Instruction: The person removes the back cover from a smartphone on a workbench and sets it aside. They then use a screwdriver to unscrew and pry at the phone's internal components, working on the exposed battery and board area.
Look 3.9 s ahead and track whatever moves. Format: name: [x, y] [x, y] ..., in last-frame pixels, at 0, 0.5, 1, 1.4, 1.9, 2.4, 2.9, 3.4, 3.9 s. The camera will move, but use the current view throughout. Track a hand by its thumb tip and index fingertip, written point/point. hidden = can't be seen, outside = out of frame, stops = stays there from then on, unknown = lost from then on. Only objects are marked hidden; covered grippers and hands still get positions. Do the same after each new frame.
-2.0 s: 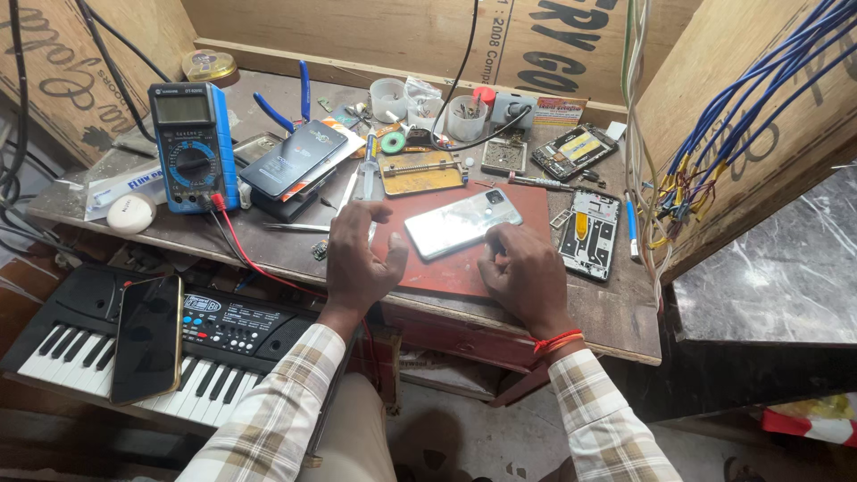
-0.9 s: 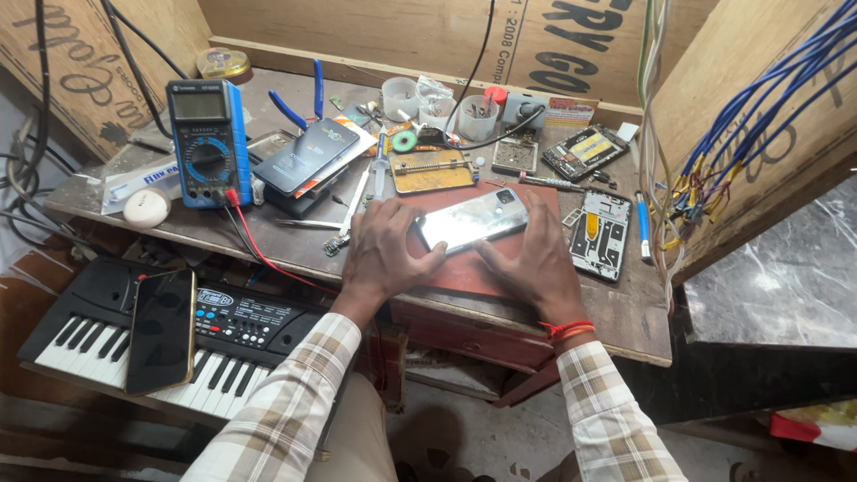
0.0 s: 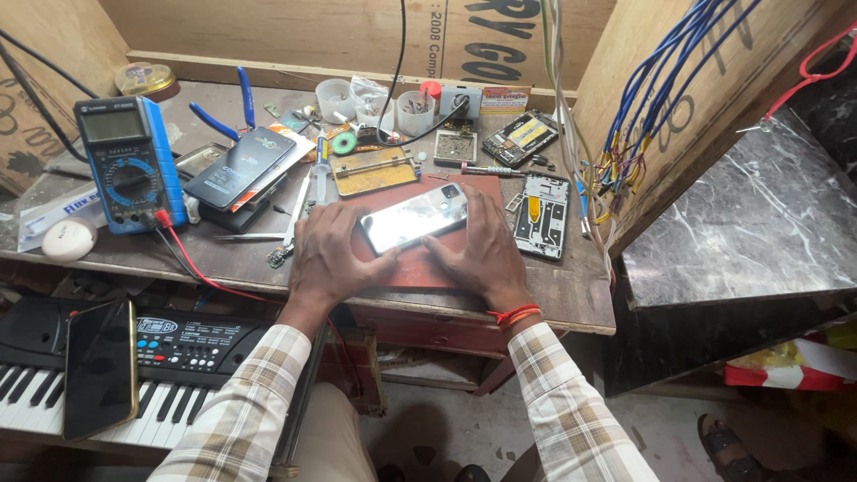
left hand: [393, 253]/[368, 215] [395, 251]/[353, 227] [351, 234]/[359, 236] [356, 233]/[361, 233] [357, 233]/[362, 231] [388, 246]/[363, 218] stops
right hand: [425, 241]/[463, 180] [464, 226]/[484, 191] [493, 225]/[492, 194] [487, 222]/[493, 196] [488, 224]/[494, 195] [491, 223]/[503, 197] stops

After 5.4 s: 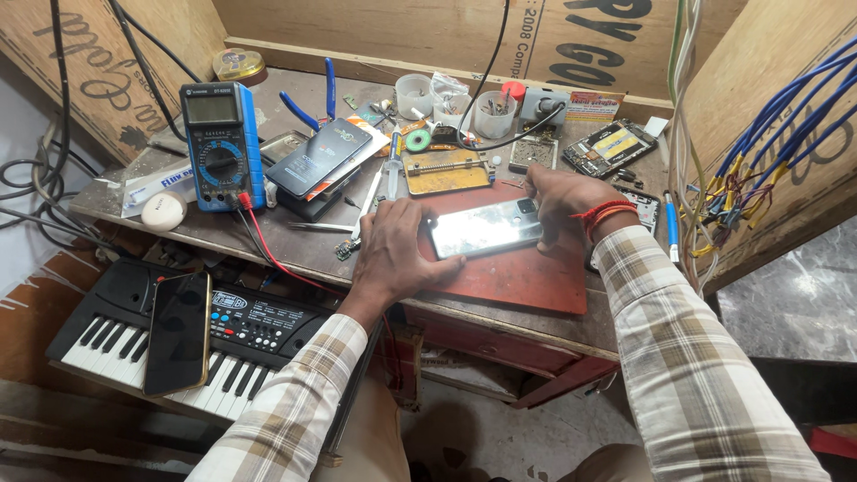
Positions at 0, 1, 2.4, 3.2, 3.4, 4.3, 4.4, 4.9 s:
phone back cover: [485, 226] [488, 232] [537, 283] [629, 236] [630, 236] [633, 218] stops
left hand: [462, 263]/[432, 224] [456, 265]/[447, 213] stops
right hand: [544, 248]/[532, 194] [502, 258]/[533, 184] [528, 342]/[527, 327] [619, 273]/[623, 269] [624, 275]/[627, 273] [604, 257]/[612, 241] [588, 232]/[594, 211] [594, 219]/[593, 191]

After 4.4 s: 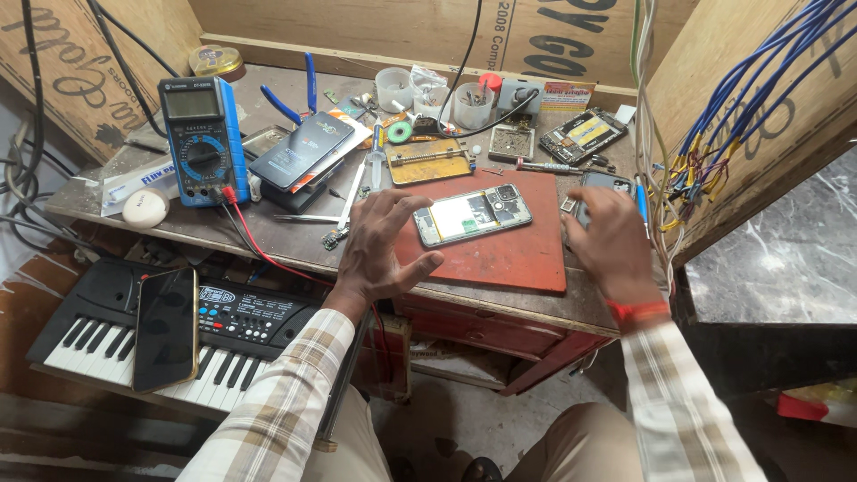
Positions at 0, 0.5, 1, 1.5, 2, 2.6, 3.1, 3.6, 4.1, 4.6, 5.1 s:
phone back cover: [609, 190] [609, 190] [600, 214] [599, 215] [604, 199] [600, 206] [599, 205] [599, 225] stops
precision screwdriver: [550, 167] [550, 167] [550, 167] [550, 167] [550, 167] [550, 167] [550, 167] [550, 167] [542, 168] [544, 169] [527, 156]
small SIM tray: [568, 205] [567, 197] [584, 221] stops
right hand: [566, 217]/[571, 196] [572, 204]/[570, 178] [587, 257]/[602, 228] [578, 248]/[596, 221] [572, 221]/[593, 192] [575, 236]/[599, 205] [577, 229]/[602, 199] [576, 219]/[598, 196] [559, 168]/[546, 162] [556, 168]/[549, 165] [538, 173]/[528, 138]

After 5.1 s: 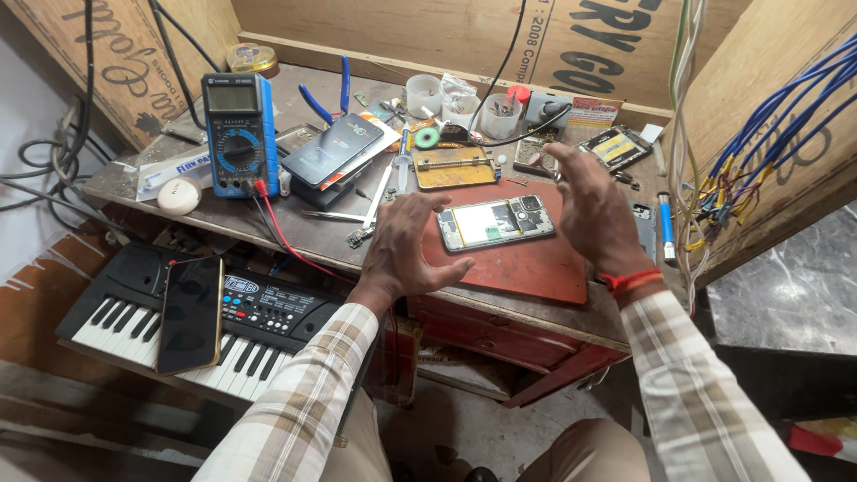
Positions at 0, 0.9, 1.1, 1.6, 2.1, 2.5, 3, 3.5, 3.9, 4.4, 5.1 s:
precision screwdriver: [552, 169] [495, 184] [486, 192] [521, 201] [490, 198] [490, 199] [487, 199] [474, 204] stops
left hand: [467, 263]/[447, 202] [455, 256]/[443, 191] stops
right hand: [560, 186]/[552, 151] [489, 196]/[512, 150] [479, 202]/[503, 154] [527, 205]/[546, 160] [482, 208]/[506, 164] [483, 206]/[511, 162] [479, 210]/[503, 166] [465, 216]/[481, 173] [455, 216]/[477, 171] [453, 220]/[480, 173] [466, 214]/[481, 174]

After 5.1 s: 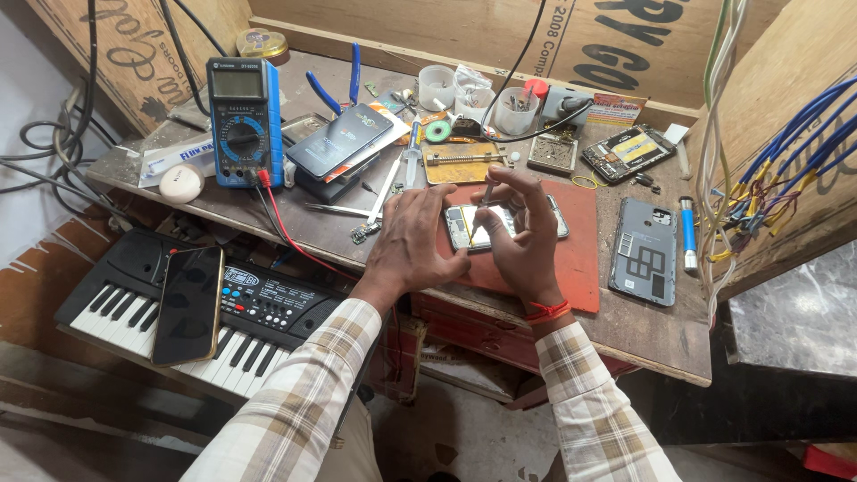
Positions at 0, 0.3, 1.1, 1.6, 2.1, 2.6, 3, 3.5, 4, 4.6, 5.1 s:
precision screwdriver: [483, 202] [484, 201] [482, 201] [480, 203] [483, 201] [487, 199] [491, 200] [507, 198] [490, 201] [488, 201] [494, 197]
left hand: [462, 255]/[449, 185] [462, 254]/[449, 184] [462, 256]/[451, 185] [462, 255]/[450, 184] [462, 256]/[450, 184] [463, 255]/[453, 191] [463, 250]/[462, 240] stops
right hand: [475, 213]/[493, 172] [471, 213]/[491, 170] [472, 214]/[490, 170] [478, 215]/[490, 172] [472, 213]/[490, 171] [480, 213]/[495, 170] [482, 206]/[506, 167] [502, 197]/[535, 160] [482, 206]/[505, 167] [480, 205]/[499, 169] [487, 202]/[509, 161]

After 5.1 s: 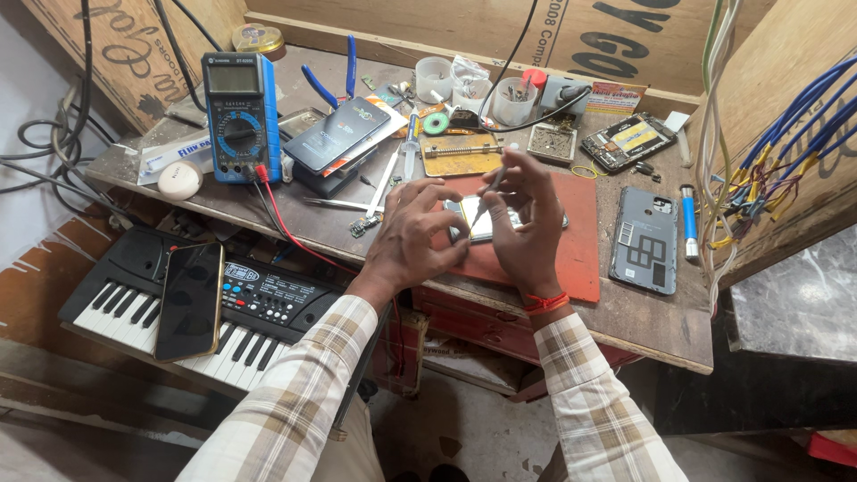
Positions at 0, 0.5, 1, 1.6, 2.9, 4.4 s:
precision screwdriver: [493, 189] [516, 182] [520, 180] [497, 188] [495, 190] [506, 195]
left hand: [463, 244]/[458, 235] [461, 236]/[455, 236] [463, 236]/[455, 229] [458, 248]/[450, 217] [462, 245]/[452, 220] [460, 242]/[455, 236]
right hand: [486, 193]/[508, 151] [516, 179]/[549, 145] [517, 179]/[553, 144] [492, 187]/[519, 148] [486, 190]/[511, 152] [510, 184]/[532, 154]

